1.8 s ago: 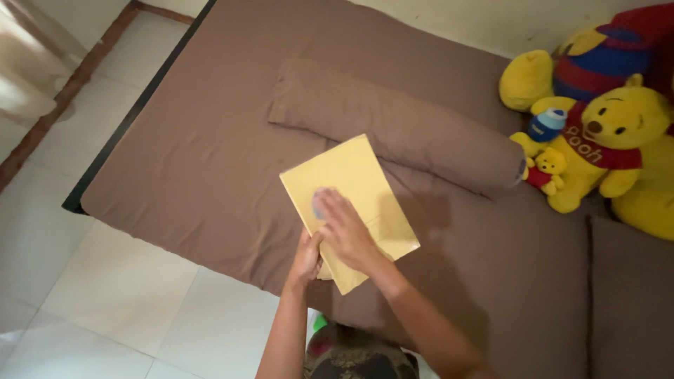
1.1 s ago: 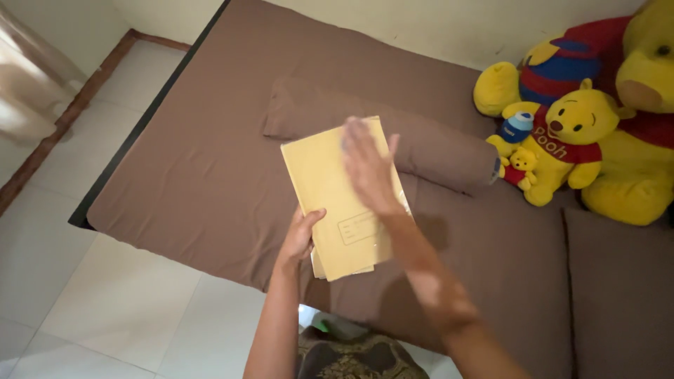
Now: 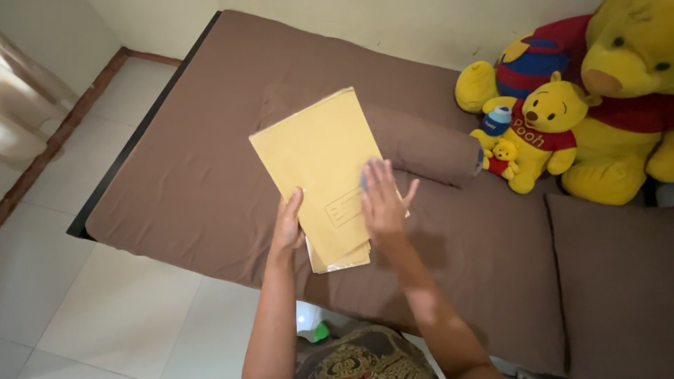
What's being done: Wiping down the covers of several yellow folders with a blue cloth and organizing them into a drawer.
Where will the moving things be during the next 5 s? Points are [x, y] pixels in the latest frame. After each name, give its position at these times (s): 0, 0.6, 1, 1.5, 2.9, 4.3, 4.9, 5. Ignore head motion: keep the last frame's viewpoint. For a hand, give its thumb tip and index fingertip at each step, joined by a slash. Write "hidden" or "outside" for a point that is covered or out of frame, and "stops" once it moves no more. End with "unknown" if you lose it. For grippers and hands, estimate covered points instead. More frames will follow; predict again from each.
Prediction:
yellow folder: [329, 174] [331, 179] [344, 191] [351, 198] [345, 184] [349, 193] [338, 185] [337, 186]
blue cloth: [365, 178] [373, 197] [355, 176] [358, 135] [406, 167] [376, 142] [365, 174] [368, 162]
left hand: [298, 190]/[306, 174] [298, 191]/[308, 177] [312, 193]/[322, 182] [319, 198]/[327, 186] [306, 187]/[306, 166] [319, 194]/[318, 171] [306, 188]/[309, 165] [307, 188]/[309, 165]
right hand: [362, 196]/[364, 168] [364, 220]/[365, 192] [350, 198]/[351, 168] [355, 152]/[358, 121] [393, 169]/[393, 148] [371, 153]/[376, 127] [360, 182]/[363, 155] [365, 170]/[369, 143]

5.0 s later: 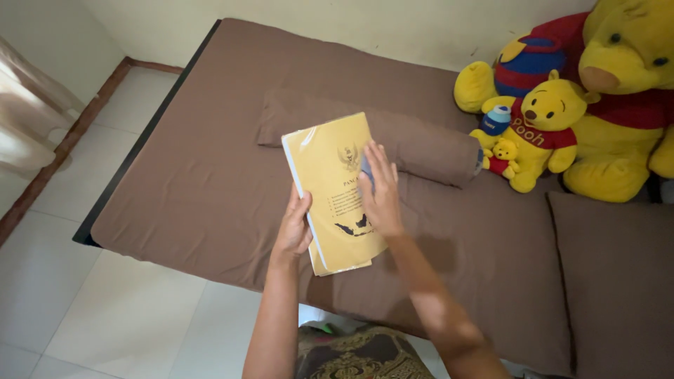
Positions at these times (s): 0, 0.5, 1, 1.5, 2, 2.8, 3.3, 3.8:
yellow folder: [337, 189] [343, 184] [336, 183] [334, 181] [331, 174] [345, 177] [386, 213] [419, 239]
blue cloth: [366, 165] [329, 180] [340, 195] [366, 199] [381, 203] [374, 234] [444, 233] [469, 237]
left hand: [307, 192]/[309, 170] [299, 191]/[303, 170] [298, 190]/[304, 169] [300, 188]/[305, 167] [295, 186]/[300, 166] [349, 192]/[338, 170] [349, 204]/[328, 190] [392, 218]/[396, 210]
right hand: [364, 174]/[368, 147] [320, 205]/[314, 179] [343, 205]/[341, 179] [365, 205]/[368, 177] [380, 213]/[386, 186] [376, 234]/[367, 203] [430, 243]/[432, 217] [460, 229]/[484, 213]

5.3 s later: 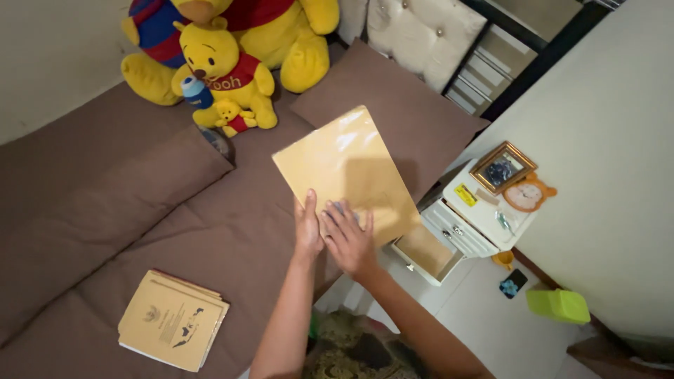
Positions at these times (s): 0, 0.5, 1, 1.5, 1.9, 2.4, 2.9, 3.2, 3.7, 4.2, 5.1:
yellow folder: [348, 185] [356, 188] [372, 201] [356, 170] [365, 168] [409, 194] [434, 217] [448, 207] [461, 201] [466, 199] [475, 208]
blue cloth: [335, 214] [369, 170] [373, 158] hidden hidden hidden hidden [502, 274] [512, 266] [512, 259] [524, 247]
left hand: [310, 192]/[309, 181] [321, 192]/[322, 177] [336, 196]/[338, 183] [316, 181]/[315, 168] [325, 178]/[324, 164] [324, 158]/[353, 161] [384, 185]/[389, 177] [396, 178]/[402, 168] [412, 174]/[417, 166] [423, 170]/[428, 163] [438, 186]/[438, 183]
right hand: [327, 238]/[324, 213] [352, 184]/[362, 159] [362, 163]/[376, 138] [396, 207]/[398, 198] [415, 204]/[415, 195] [464, 220]/[460, 211] [493, 240]/[489, 233] [507, 251]/[503, 244] [512, 246]/[513, 239] [512, 244]/[515, 237] [517, 238]/[516, 234]

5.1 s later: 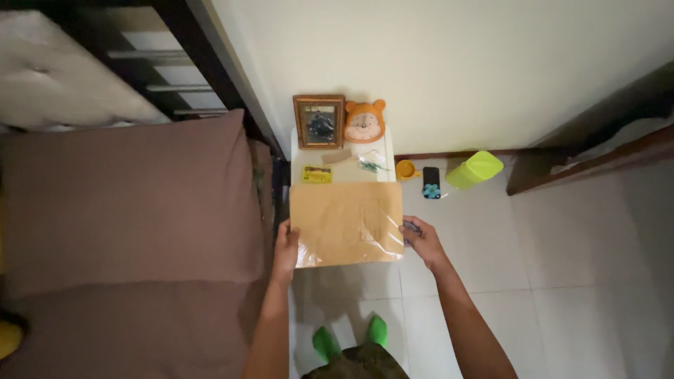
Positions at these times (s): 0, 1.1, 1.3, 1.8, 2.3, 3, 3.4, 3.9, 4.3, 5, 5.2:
yellow folder: [347, 223] [365, 231] [363, 238] [370, 238] [372, 227] [370, 225] [370, 226] [367, 227] [348, 239] stops
left hand: [297, 228]/[296, 220] [331, 234]/[330, 230] [332, 237]/[331, 235] [339, 240]/[339, 235] [350, 228]/[341, 219] [355, 228]/[339, 220] [357, 232]/[341, 223] [362, 236]/[345, 225] [372, 248]/[358, 232] [366, 243]/[355, 222] [358, 245]/[347, 221]
right hand: [400, 227]/[397, 220] [403, 226]/[402, 223] [400, 234]/[399, 229] [402, 234]/[401, 231] [399, 223]/[401, 219] [396, 221]/[396, 206] [393, 220]/[394, 214] [391, 228]/[388, 218] [382, 238]/[380, 224] [370, 243]/[367, 218] [364, 240]/[360, 215]

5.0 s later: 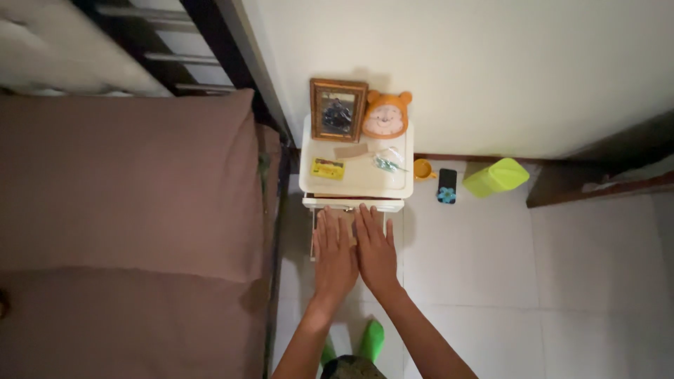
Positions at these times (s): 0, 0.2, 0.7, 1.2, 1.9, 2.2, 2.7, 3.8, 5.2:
blue cloth: hidden hidden hidden [222, 331] outside outside outside outside outside
left hand: [352, 246]/[340, 216] [338, 249]/[327, 215] [294, 272]/[271, 234] [228, 353]/[182, 316] outside outside outside outside outside
right hand: [359, 246]/[358, 213] [348, 243]/[346, 208] [307, 267]/[296, 228] [238, 339]/[216, 301] outside outside outside outside outside

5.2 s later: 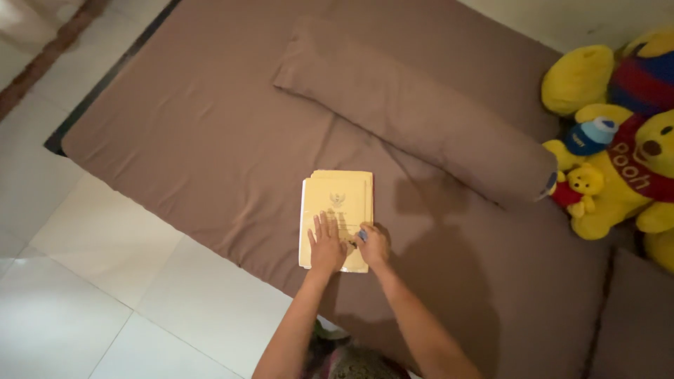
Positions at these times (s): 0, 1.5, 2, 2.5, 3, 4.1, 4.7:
blue cloth: [362, 235] [338, 230] [369, 230] [328, 243] [314, 245] [327, 245] [343, 260]
yellow folder: [336, 222] [321, 200] [340, 200] [349, 208] [347, 225] [353, 249] [345, 241]
left hand: [343, 243]/[331, 218] [335, 218]/[321, 199] [311, 213]/[323, 204] [307, 225]/[322, 209] [304, 240]/[319, 221] [309, 264]/[325, 242] [291, 256]/[315, 236]
right hand: [354, 237]/[361, 225] [326, 226]/[331, 219] [362, 225]/[366, 215] [325, 271]/[316, 243] [327, 262]/[316, 237] [319, 269]/[314, 237] [332, 286]/[330, 251]

